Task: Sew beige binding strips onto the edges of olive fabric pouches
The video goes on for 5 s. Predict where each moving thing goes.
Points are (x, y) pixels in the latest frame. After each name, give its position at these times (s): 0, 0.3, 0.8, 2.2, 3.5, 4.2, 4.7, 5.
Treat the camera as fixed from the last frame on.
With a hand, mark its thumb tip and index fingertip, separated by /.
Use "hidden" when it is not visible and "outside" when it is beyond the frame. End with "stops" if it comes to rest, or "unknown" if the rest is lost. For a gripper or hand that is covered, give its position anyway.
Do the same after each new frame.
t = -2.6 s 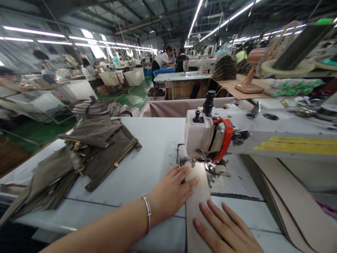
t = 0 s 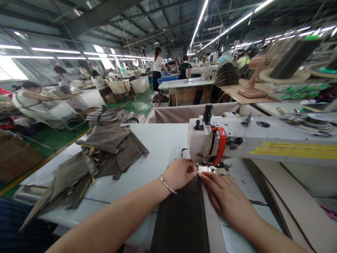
beige binding strip: (212, 221) (214, 219) (214, 220) (214, 225) (210, 212) (208, 195) (207, 185) (206, 180)
olive fabric pouch: (182, 214) (183, 212) (182, 211) (182, 214) (182, 198) (182, 182) (182, 175) (180, 169)
left hand: (195, 174)/(196, 175) (194, 170)/(195, 173) (195, 168)/(195, 169) (203, 215)/(200, 176) outside/(208, 245) (201, 222)/(207, 217) (200, 216)/(204, 213) (200, 206)/(203, 203)
right hand: (211, 192)/(201, 176) (212, 191)/(200, 174) (212, 191)/(200, 176) (212, 193)/(200, 178) (231, 252)/(210, 231) (225, 240)/(210, 220) (226, 233)/(208, 212) (223, 224)/(208, 205)

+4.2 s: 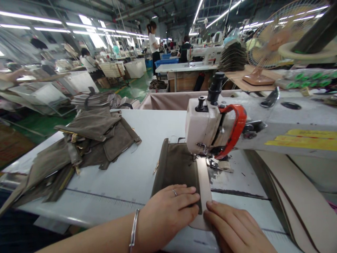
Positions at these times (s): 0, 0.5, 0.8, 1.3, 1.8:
beige binding strip: (204, 188) (203, 177) (203, 172) (202, 168) (201, 163)
olive fabric pouch: (176, 174) (176, 167) (175, 160) (176, 151) (176, 144)
left hand: (196, 218)/(202, 212) (194, 211)/(199, 208) (195, 201)/(199, 197) (193, 188)/(195, 186) (194, 175)/(195, 172)
right hand: (220, 235)/(205, 214) (221, 227)/(203, 205) (219, 218)/(203, 198) (213, 206)/(201, 187) (206, 191)/(199, 173)

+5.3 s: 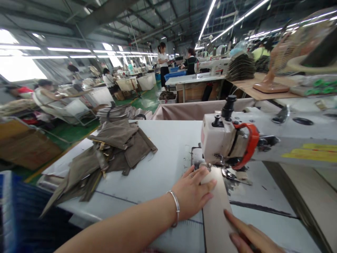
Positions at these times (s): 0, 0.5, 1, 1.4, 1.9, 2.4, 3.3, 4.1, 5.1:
beige binding strip: (217, 214) (220, 218) (223, 222) (225, 225) (231, 232) (230, 227) (235, 240) (231, 230) (225, 210)
olive fabric pouch: (116, 134) (115, 134) (183, 187) (189, 204) (192, 220) (194, 215) (199, 211) (195, 218) (195, 200)
left hand: (214, 198)/(218, 183) (124, 147)/(131, 141) (146, 199)/(165, 196) (193, 167)/(192, 163) (207, 175)/(206, 177) (204, 170)/(205, 172) outside (210, 190)/(211, 176) (218, 252)/(220, 227)

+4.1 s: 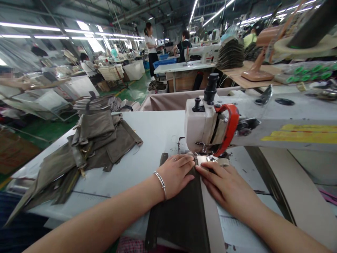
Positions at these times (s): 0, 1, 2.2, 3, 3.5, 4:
beige binding strip: (212, 214) (207, 196) (205, 177) (202, 167) (201, 162) (202, 160)
olive fabric pouch: (178, 207) (178, 189) (176, 167) (176, 148) (176, 140) (176, 138)
left hand: (195, 178)/(197, 164) (200, 236)/(202, 213) (195, 206)/(201, 202) (196, 178)/(197, 177) (196, 169)/(197, 168) (192, 165)/(197, 164)
right hand: (207, 181)/(197, 168) (222, 221)/(204, 202) (226, 221)/(206, 204) (212, 198)/(202, 182) (207, 186)/(200, 168) (205, 182)/(200, 164)

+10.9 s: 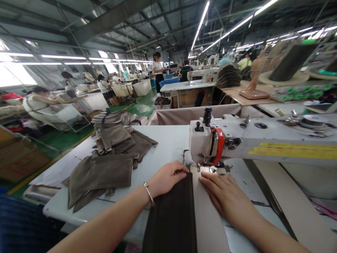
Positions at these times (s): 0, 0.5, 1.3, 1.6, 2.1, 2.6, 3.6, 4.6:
beige binding strip: (207, 218) (214, 219) (216, 224) (218, 228) (219, 231) (217, 225) (211, 209) (209, 194)
olive fabric pouch: (171, 214) (182, 210) (185, 214) (187, 199) (187, 199) (185, 216) (186, 195) (183, 182)
left hand: (186, 176)/(189, 175) (196, 172)/(196, 174) (196, 169)/(196, 168) (201, 242)/(208, 230) (199, 227)/(207, 221) (199, 189)/(201, 175) (205, 248)/(208, 220) (202, 223)/(207, 218)
right hand: (211, 192)/(201, 180) (211, 191)/(202, 175) (211, 191)/(201, 176) (210, 192)/(201, 182) (211, 193)/(202, 182) (212, 194)/(202, 182) (221, 223)/(206, 202) (223, 231)/(208, 213)

